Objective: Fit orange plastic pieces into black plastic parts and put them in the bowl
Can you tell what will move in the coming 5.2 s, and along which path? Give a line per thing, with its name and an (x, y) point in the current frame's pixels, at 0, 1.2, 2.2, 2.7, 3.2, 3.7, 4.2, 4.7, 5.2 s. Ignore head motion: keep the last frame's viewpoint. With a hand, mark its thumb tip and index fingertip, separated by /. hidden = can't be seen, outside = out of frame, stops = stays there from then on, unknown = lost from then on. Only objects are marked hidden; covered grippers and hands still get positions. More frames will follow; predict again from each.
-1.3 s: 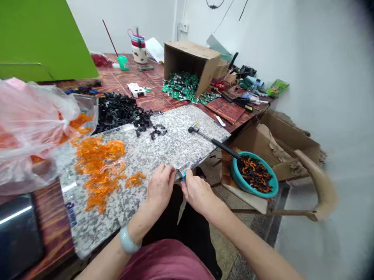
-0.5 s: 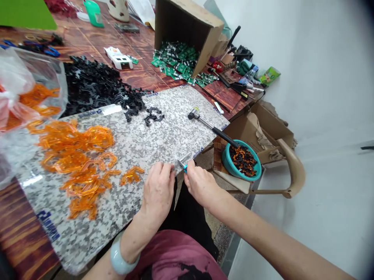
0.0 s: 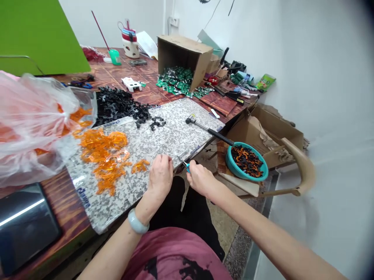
blue and black utility knife: (189, 167) (195, 145) (200, 157) (199, 158) (193, 164) (186, 165) (184, 165) (182, 164) (195, 169)
left hand: (168, 161)/(171, 163) (173, 164)/(178, 160) (176, 156)/(177, 159) (176, 156)/(177, 158) (175, 157)/(175, 158) (174, 158)/(176, 159) (171, 166)/(172, 168) stops
right hand: (187, 173)/(188, 170) (193, 148)/(192, 148) (191, 152)/(187, 150) (190, 153)/(187, 151) (187, 163)/(188, 164) (184, 168)/(185, 166) (185, 170)/(186, 166) (183, 168)/(184, 166) (191, 169)/(192, 169)

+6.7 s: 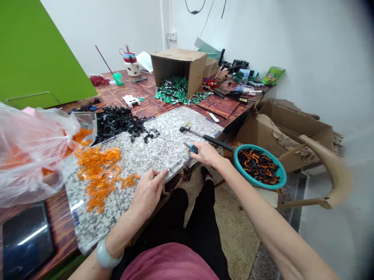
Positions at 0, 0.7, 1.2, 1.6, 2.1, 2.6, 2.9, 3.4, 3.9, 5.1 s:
blue and black utility knife: (195, 149) (194, 168) (193, 170) (194, 170) (193, 170) (192, 171) (192, 170) (180, 177) (178, 177) (182, 181)
left hand: (162, 179)/(169, 171) (167, 169)/(169, 171) (167, 169)/(169, 170) (167, 169)/(169, 170) (167, 168)/(169, 170) (167, 169)/(169, 170) (166, 169)/(169, 170) (164, 170)/(167, 168) (165, 171)/(168, 170) (160, 175)/(162, 178)
right hand: (192, 154)/(191, 154) (186, 164)/(182, 161) (184, 166)/(180, 162) (184, 166)/(181, 160) (184, 166)/(181, 160) (184, 167)/(180, 160) (184, 166)/(181, 162) (177, 181)/(178, 179) (178, 181)/(180, 178) (179, 185)/(182, 183)

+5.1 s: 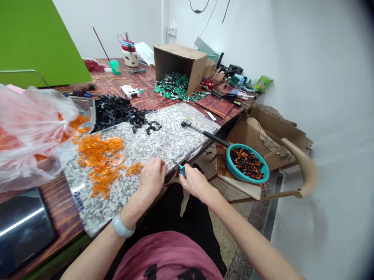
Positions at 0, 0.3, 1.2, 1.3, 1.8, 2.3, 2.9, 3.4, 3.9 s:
blue and black utility knife: (183, 172) (185, 173) (189, 147) (192, 145) (193, 147) (197, 142) (195, 157) stops
left hand: (164, 165)/(165, 168) (164, 165)/(165, 168) (167, 166)/(173, 162) (167, 166)/(172, 161) (171, 160)/(171, 162) (172, 163)/(173, 161) (171, 160)/(171, 160) stops
right hand: (181, 175)/(183, 174) (182, 174)/(183, 174) (187, 150)/(186, 151) (189, 149)/(188, 149) (191, 150)/(189, 150) (195, 143)/(192, 144) (188, 154)/(184, 152) stops

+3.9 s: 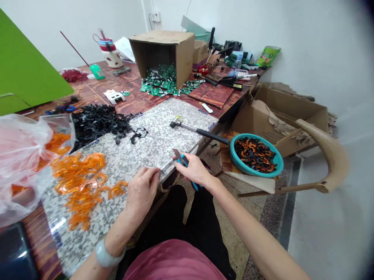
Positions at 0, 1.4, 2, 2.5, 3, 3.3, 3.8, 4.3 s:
blue and black utility knife: (185, 165) (173, 179) (170, 177) (169, 177) (170, 179) (178, 183) (189, 177) (189, 162)
left hand: (157, 172)/(161, 172) (156, 175)/(160, 175) (156, 179)/(158, 178) (153, 180)/(155, 185) (149, 179)/(152, 182) (150, 179)/(154, 182) (151, 178)/(153, 180) (159, 172)/(160, 176)
right hand: (176, 164)/(174, 161) (169, 183)/(173, 180) (171, 183)/(174, 180) (170, 181)/(173, 179) (172, 185)/(174, 181) (173, 186)/(177, 185) (182, 177)/(185, 178) (182, 161)/(183, 161)

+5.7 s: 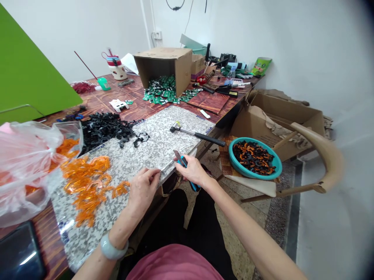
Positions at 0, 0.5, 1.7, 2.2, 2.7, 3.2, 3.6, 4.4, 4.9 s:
blue and black utility knife: (185, 166) (184, 167) (184, 168) (181, 173) (171, 178) (170, 178) (169, 176) (188, 181) (189, 166)
left hand: (158, 173)/(162, 174) (158, 173)/(162, 174) (159, 172)/(161, 173) (158, 174)/(159, 174) (157, 175)/(159, 175) (158, 179)/(159, 177) (154, 182)/(156, 185) (153, 181)/(156, 184) (160, 173)/(162, 175)
right hand: (177, 164)/(174, 162) (176, 166)/(173, 162) (176, 166)/(173, 162) (172, 172)/(174, 173) (168, 181)/(172, 179) (172, 183)/(173, 180) (170, 182)/(172, 180) (180, 180)/(184, 182) (181, 167)/(183, 168)

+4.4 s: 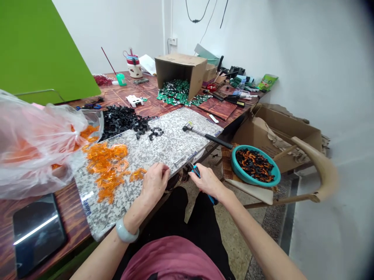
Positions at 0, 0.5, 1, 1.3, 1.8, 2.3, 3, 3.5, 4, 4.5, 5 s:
blue and black utility knife: (198, 174) (199, 162) (199, 146) (200, 149) (195, 162) (195, 163) (193, 164) (184, 172) (182, 171) (179, 169) (189, 176)
left hand: (167, 170)/(169, 173) (173, 164)/(174, 166) (170, 168)/(172, 165) (173, 164)/(174, 165) (172, 164)/(173, 165) (172, 164)/(173, 165) (170, 165)/(173, 167) (170, 165)/(173, 167) (170, 170)/(171, 169) (166, 169)/(168, 173) (166, 168)/(168, 171)
right hand: (191, 173)/(193, 175) (193, 161)/(194, 163) (196, 150)/(195, 150) (195, 149)/(193, 149) (188, 159)/(185, 156) (188, 160)/(185, 156) (186, 162)/(187, 164) (181, 174)/(184, 174) (182, 176)/(185, 175) (181, 173)/(182, 172) (186, 179)/(189, 179)

